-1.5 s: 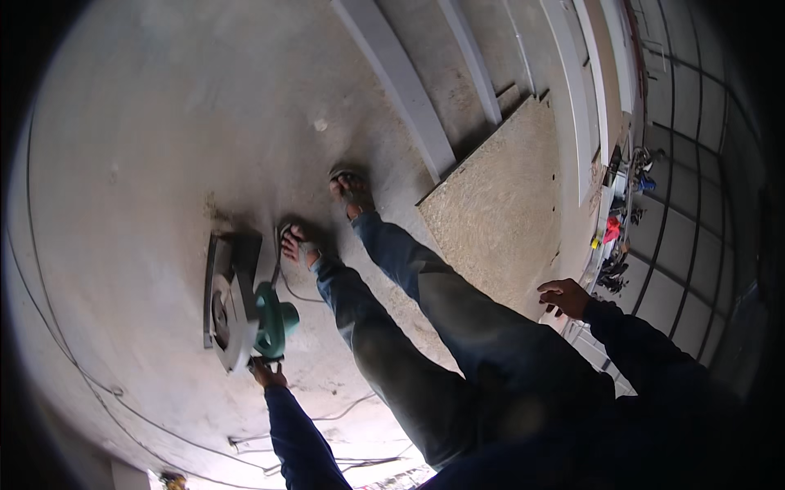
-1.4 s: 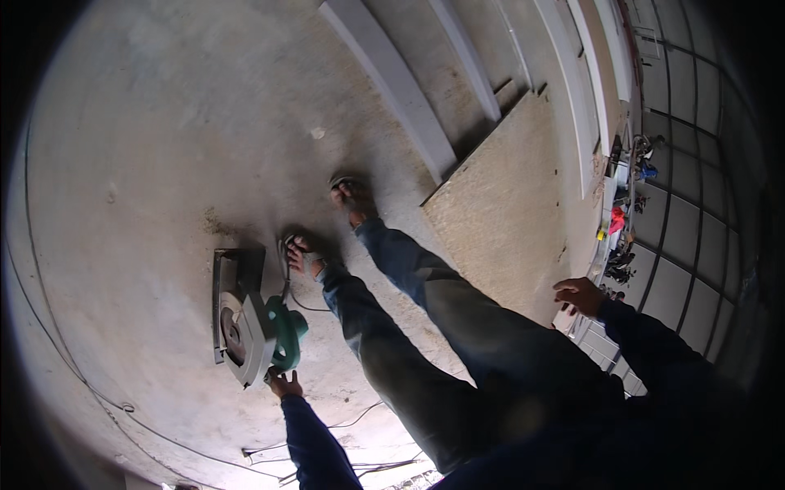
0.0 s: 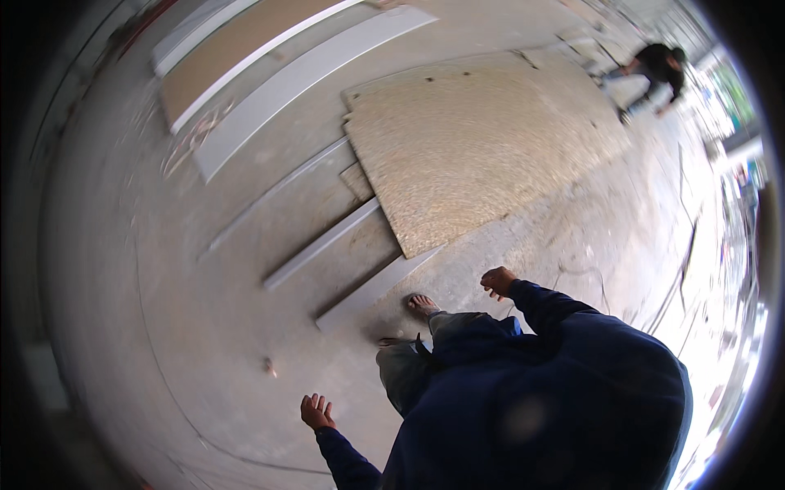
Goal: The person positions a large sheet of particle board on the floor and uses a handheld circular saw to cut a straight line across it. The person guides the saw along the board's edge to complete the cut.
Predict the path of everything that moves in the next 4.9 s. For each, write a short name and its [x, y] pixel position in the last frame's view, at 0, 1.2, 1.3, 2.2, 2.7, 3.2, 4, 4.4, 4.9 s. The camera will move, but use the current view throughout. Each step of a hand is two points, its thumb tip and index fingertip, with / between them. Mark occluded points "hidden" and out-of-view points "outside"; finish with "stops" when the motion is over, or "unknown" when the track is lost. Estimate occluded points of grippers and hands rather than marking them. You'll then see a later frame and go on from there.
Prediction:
large speckled particle board sheet: [478, 141] [478, 141] [478, 141] [460, 158] [479, 138] [491, 127] [502, 154] [474, 189] [467, 191]
left hand: [308, 400]/[308, 395] [330, 236]/[332, 239] [343, 232]/[345, 237] [376, 201]/[376, 213] [365, 170]/[372, 179] [368, 139]/[369, 141] [395, 220]/[395, 221] [397, 216]/[396, 227] [346, 194]/[337, 203]
right hand: [482, 282]/[481, 284] [445, 355]/[443, 355] [445, 339]/[442, 339] [404, 252]/[390, 254] [409, 250]/[399, 248] [432, 245]/[427, 242] [488, 314]/[479, 308] [490, 315]/[481, 314] [492, 314]/[485, 313]

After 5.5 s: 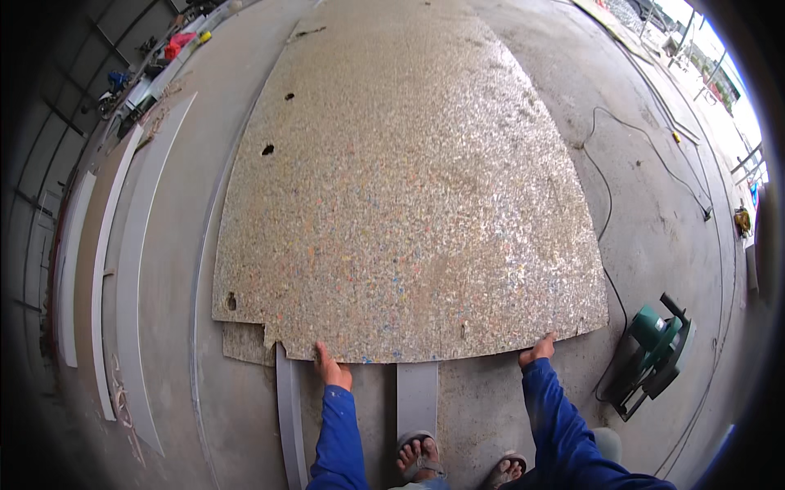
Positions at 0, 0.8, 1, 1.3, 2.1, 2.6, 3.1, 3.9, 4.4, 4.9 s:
large speckled particle board sheet: [399, 165] [421, 195] [421, 192] [415, 169] [417, 166] [420, 161] [419, 161] [424, 212] [413, 186] [412, 168]
right hand: [558, 327]/[545, 320] [546, 320]/[537, 315] [548, 320]/[538, 315] [542, 328]/[531, 325] [544, 324]/[529, 323] [544, 327]/[531, 325] [539, 333]/[527, 330] [546, 334]/[537, 328] [550, 335]/[541, 325] [545, 330]/[534, 324]

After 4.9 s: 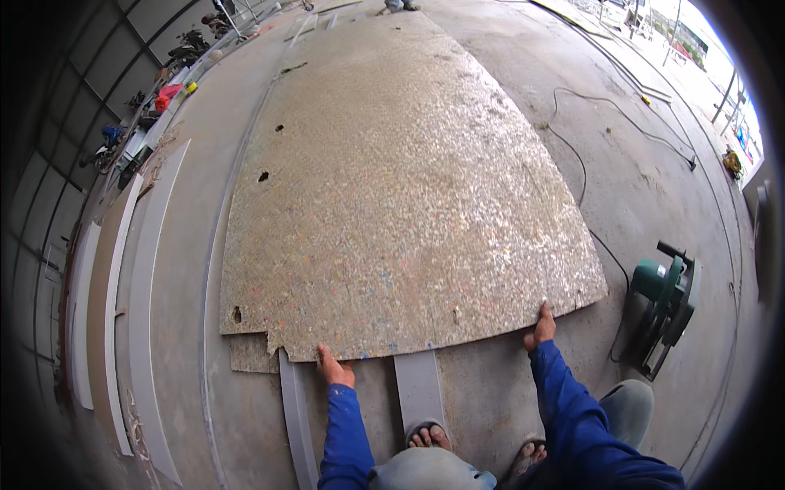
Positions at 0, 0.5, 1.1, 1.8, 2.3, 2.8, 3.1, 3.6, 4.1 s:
large speckled particle board sheet: [395, 174] [395, 170] [402, 206] [394, 163] [394, 156] [405, 187] [409, 188] [412, 191] [429, 174]
left hand: [319, 344]/[323, 341] [320, 355]/[324, 354] [321, 347]/[329, 345] [315, 330]/[321, 328] [316, 329]/[321, 328] [316, 320]/[326, 320] [315, 322]/[324, 322] [317, 326]/[323, 326] [300, 315]/[308, 319]
right hand: [547, 302]/[536, 300] [548, 313]/[542, 310] [548, 302]/[541, 300] [552, 290]/[544, 288] [558, 291]/[549, 290] [550, 284]/[541, 283] [551, 283]/[542, 284] [555, 286]/[546, 288] [530, 278]/[525, 290]

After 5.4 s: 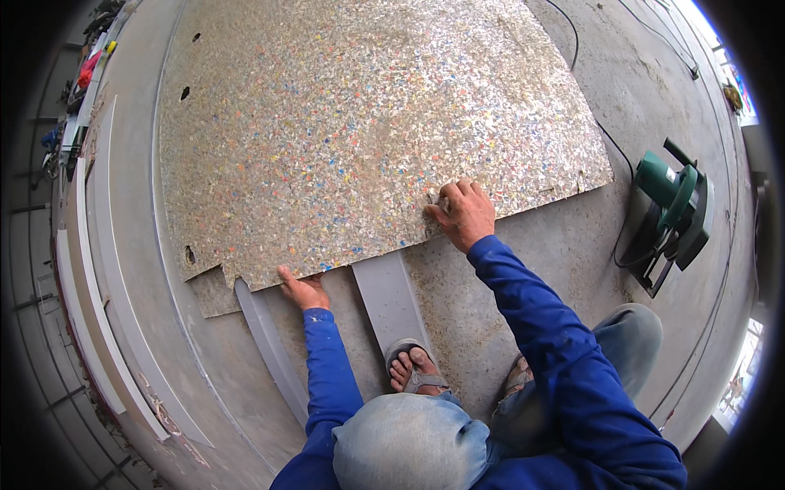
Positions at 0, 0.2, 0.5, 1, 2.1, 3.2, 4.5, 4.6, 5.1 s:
green and grey circular saw: [670, 212] [670, 212] [670, 212] [670, 212] [670, 212] [670, 212] [657, 200] [658, 199] [687, 211]
large speckled particle board sheet: [362, 96] [356, 95] [353, 92] [353, 88] [308, 6] stops
left hand: [279, 267]/[285, 258] [276, 268]/[281, 259] [276, 267]/[281, 259] [275, 265]/[278, 257] [394, 386]/[393, 384] outside unknown
right hand: [435, 208]/[446, 198] [430, 207]/[437, 196] [441, 208]/[433, 196] [435, 193]/[442, 190] [556, 392]/[556, 388] [657, 476]/[650, 472] [630, 195]/[639, 201] [632, 193]/[638, 197] [699, 196]/[696, 201]

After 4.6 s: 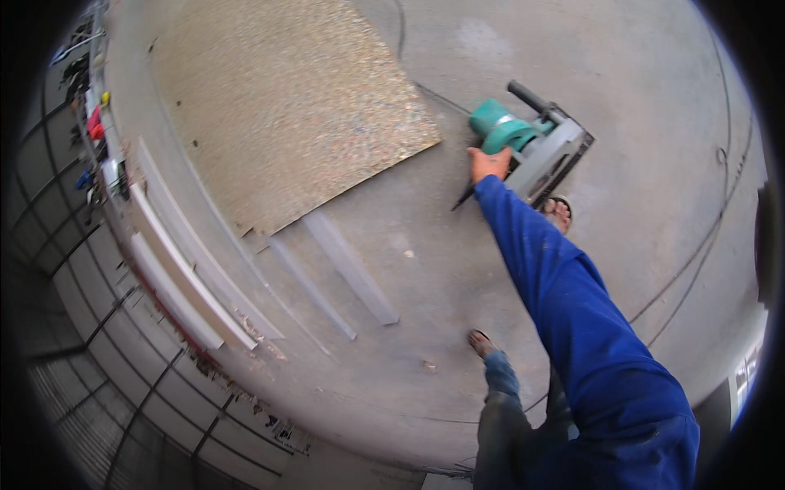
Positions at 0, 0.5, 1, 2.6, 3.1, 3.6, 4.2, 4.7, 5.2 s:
green and grey circular saw: [530, 143] [572, 158] [655, 295] hidden [534, 411] [496, 358] [391, 314] [322, 283] [283, 259]
left hand: [407, 455]/[416, 455] [423, 445]/[432, 443] [335, 380]/[339, 377] [399, 403]/[402, 400] [304, 411]/[306, 404] [253, 446]/[252, 445] [300, 412]/[308, 407] [204, 294]/[208, 294] [262, 244]/[267, 225]
right hand: [469, 150]/[502, 143] [586, 144]/[585, 148] [660, 322]/[657, 322] [535, 438]/[535, 434] [528, 433]/[530, 429] [489, 377]/[493, 372] [382, 335]/[390, 323] [301, 314]/[310, 299] [269, 292]/[273, 277]

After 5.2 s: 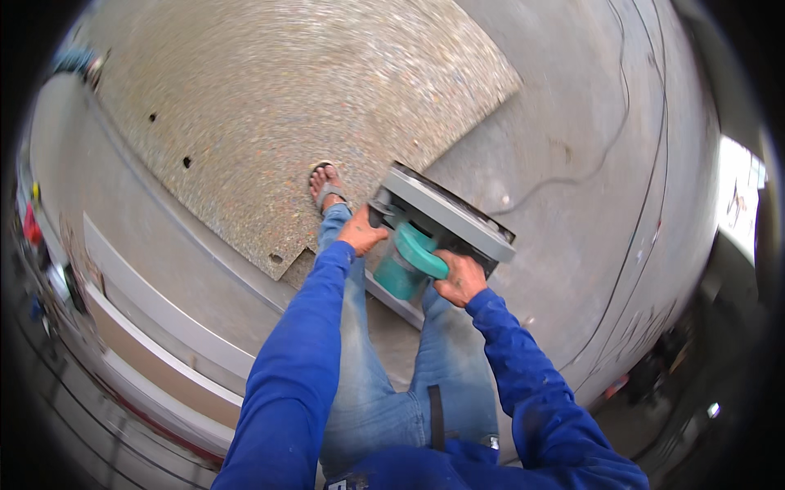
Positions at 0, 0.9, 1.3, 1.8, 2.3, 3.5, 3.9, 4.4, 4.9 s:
green and grey circular saw: [432, 233] [471, 259] [465, 248] [448, 233] [434, 230] [438, 215] [435, 218] [430, 216] [427, 218]
left hand: [386, 232]/[374, 211] [499, 257]/[490, 247] [490, 240]/[478, 228] [440, 204]/[413, 176] [425, 186]/[392, 161] [440, 198]/[403, 157] [438, 195]/[401, 156] [433, 191]/[398, 154] [433, 189]/[400, 151]
right hand: [441, 277]/[435, 257] [424, 287]/[428, 275] [422, 276]/[423, 267] [420, 266]/[422, 256] [418, 261]/[419, 248] [419, 257]/[418, 240] [417, 256]/[420, 238] [468, 264]/[468, 259] [474, 242]/[470, 238]

